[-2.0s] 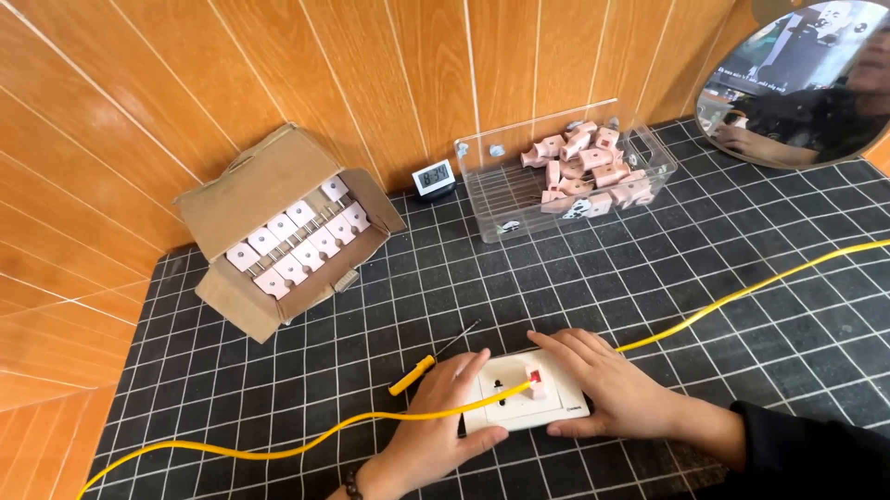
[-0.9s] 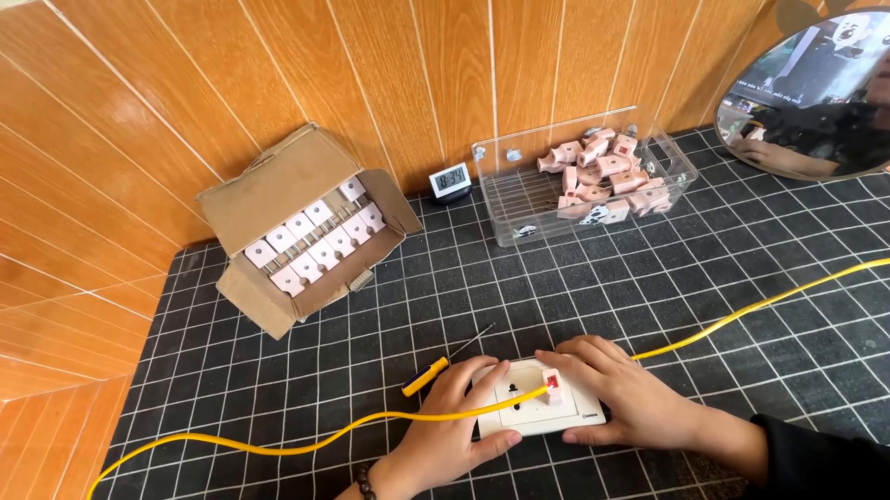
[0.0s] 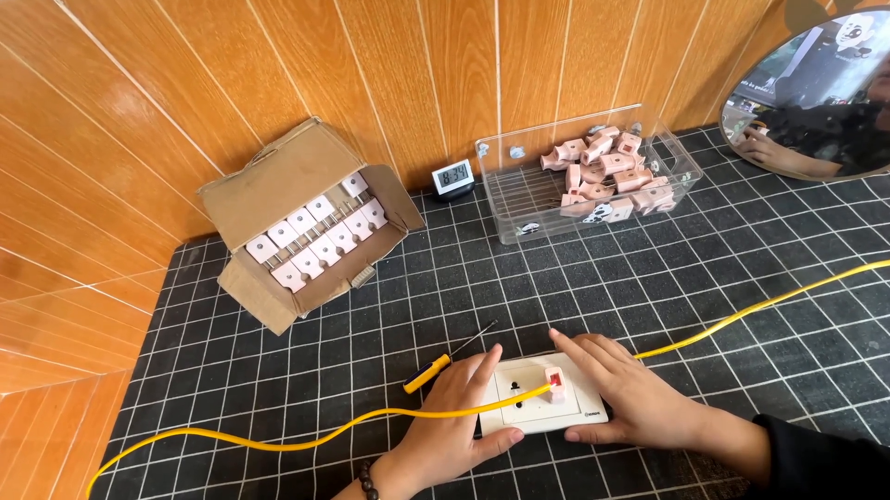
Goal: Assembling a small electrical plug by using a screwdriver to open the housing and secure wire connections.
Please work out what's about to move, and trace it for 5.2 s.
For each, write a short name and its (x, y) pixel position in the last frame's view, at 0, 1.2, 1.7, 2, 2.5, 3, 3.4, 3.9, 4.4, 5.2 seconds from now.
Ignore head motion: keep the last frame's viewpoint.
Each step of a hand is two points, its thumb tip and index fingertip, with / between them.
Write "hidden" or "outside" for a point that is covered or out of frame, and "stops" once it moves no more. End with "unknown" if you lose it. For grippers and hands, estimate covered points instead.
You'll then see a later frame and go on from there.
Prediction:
right hand: (563, 441)/(552, 335) (562, 439)/(542, 349) (562, 438)/(543, 348) (563, 439)/(554, 335) (563, 439)/(549, 340) (562, 439)/(540, 353) (562, 439)/(541, 354) (562, 439)/(545, 347) (563, 440)/(548, 339) (562, 438)/(541, 354)

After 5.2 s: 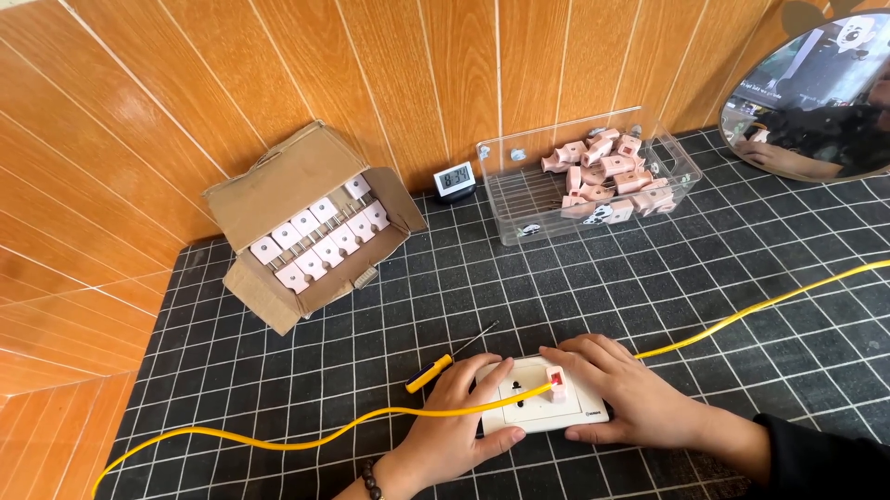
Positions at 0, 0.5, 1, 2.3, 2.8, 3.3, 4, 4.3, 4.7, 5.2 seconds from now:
right hand: (563, 437)/(541, 353) (562, 437)/(540, 353) (563, 437)/(542, 353) (564, 438)/(546, 344) (563, 438)/(542, 353) (563, 437)/(541, 355) (564, 438)/(548, 341) (562, 438)/(541, 353) (564, 438)/(548, 340) (564, 439)/(552, 336)

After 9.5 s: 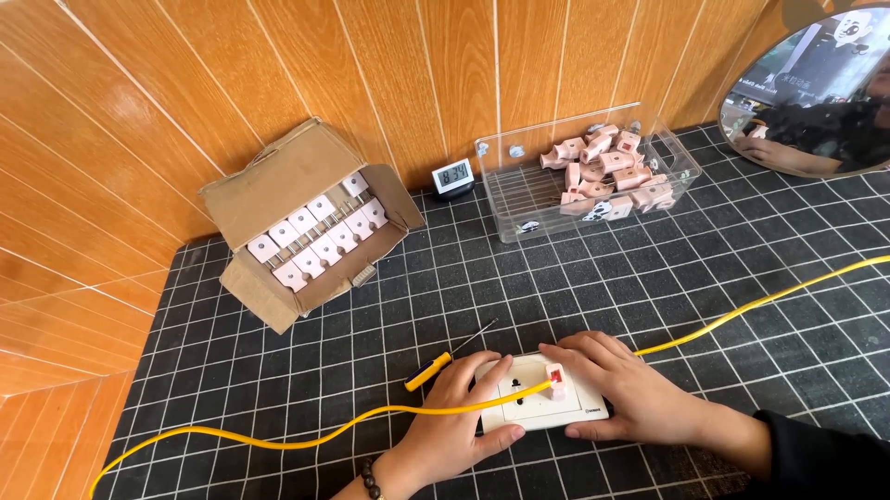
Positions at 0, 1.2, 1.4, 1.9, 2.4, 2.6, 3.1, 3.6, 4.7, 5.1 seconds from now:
pink plug with yellow cord: (556, 382) (556, 382) (556, 382) (556, 382) (556, 382) (556, 382) (549, 430) (496, 390) (498, 376) (486, 365)
white power socket box: (542, 390) (542, 390) (542, 390) (542, 390) (542, 390) (542, 390) (539, 409) (542, 396) (545, 383) (637, 287)
left hand: (521, 430)/(509, 359) (520, 429)/(508, 355) (520, 430)/(506, 355) (522, 431)/(503, 350) (521, 430)/(502, 350) (521, 431)/(509, 361) (547, 487)/(571, 448) (500, 421)/(522, 402) (508, 415)/(523, 383) (505, 409)/(510, 365)
right hand: (563, 434)/(541, 349) (562, 435)/(544, 342) (563, 435)/(544, 344) (563, 437)/(549, 336) (563, 436)/(550, 336) (563, 436)/(546, 349) (559, 448)/(552, 371) (562, 445)/(550, 349) (563, 429)/(557, 337) (620, 315)/(684, 297)

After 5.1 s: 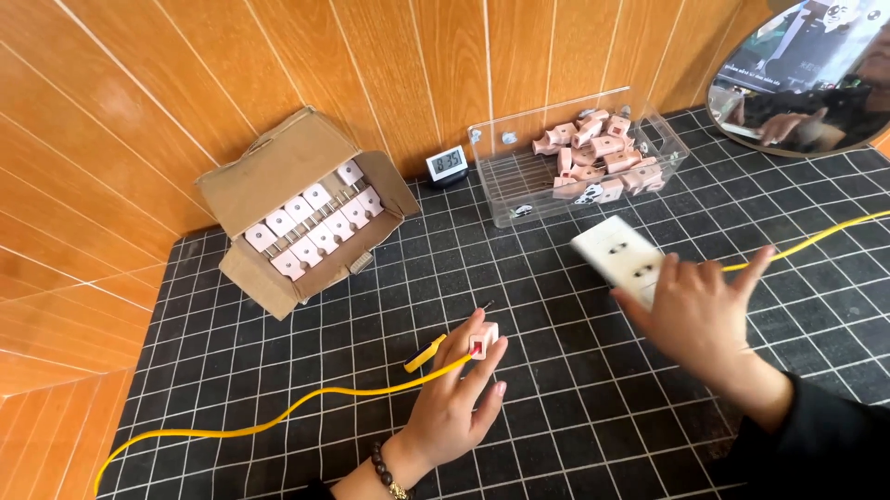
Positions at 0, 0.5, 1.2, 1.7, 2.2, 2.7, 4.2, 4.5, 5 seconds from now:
pink plug with yellow cord: (483, 342) (484, 336) (558, 350) (562, 327) (566, 332) (563, 336) (561, 333) (560, 334) (554, 336)
yellow-handled screwdriver: (434, 347) (434, 347) (434, 347) (438, 344) (450, 338) (475, 365) (477, 362) (476, 354) (469, 359)
left hand: (502, 384)/(506, 340) (512, 398)/(499, 331) (545, 467)/(561, 395) (436, 348)/(429, 312) (445, 351)/(453, 323) (480, 367)/(485, 347) (472, 368)/(480, 343) (465, 358)/(480, 342) (460, 354)/(468, 334)
right hand: (612, 294)/(673, 274) (581, 413)/(566, 398) (556, 352)/(542, 354) (570, 325)/(546, 327) (580, 319)/(541, 322) (578, 323)/(536, 326) (568, 335)/(545, 314) (566, 334)/(542, 320) (559, 341)/(539, 319)

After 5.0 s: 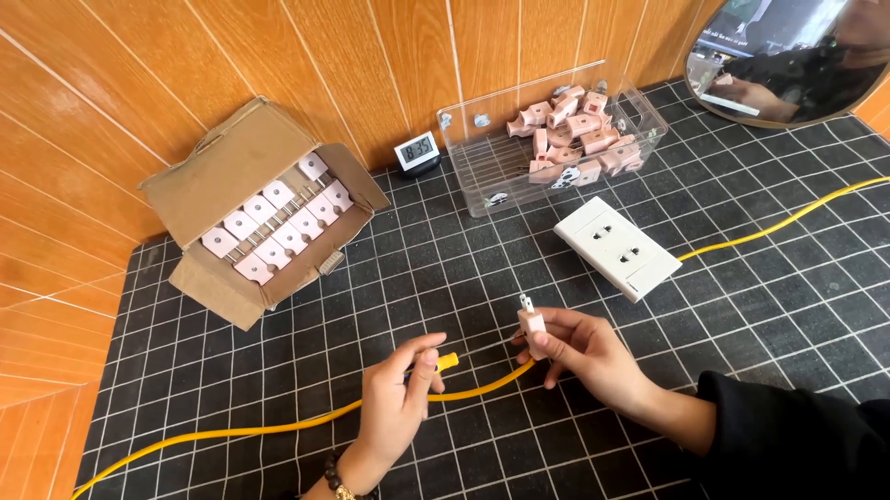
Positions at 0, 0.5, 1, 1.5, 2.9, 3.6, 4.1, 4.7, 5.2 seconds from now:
yellow-handled screwdriver: (445, 362) (444, 360) (443, 357) (443, 356) (451, 363) (449, 357) (452, 371) (475, 382) (462, 374)
left hand: (434, 360)/(443, 336) (441, 362)/(441, 331) (446, 366)/(448, 334) (440, 362)/(447, 334) (445, 366)/(452, 343) (456, 367)/(460, 342) (460, 376)/(459, 358) (483, 390)/(478, 375) (468, 381)/(471, 365)
right hand: (537, 338)/(517, 315) (536, 336)/(515, 319) (537, 334)/(518, 317) (535, 338)/(520, 315) (535, 336)/(522, 319) (539, 330)/(527, 320) (546, 318)/(523, 312) (542, 329)/(517, 322) (539, 328)/(517, 324)

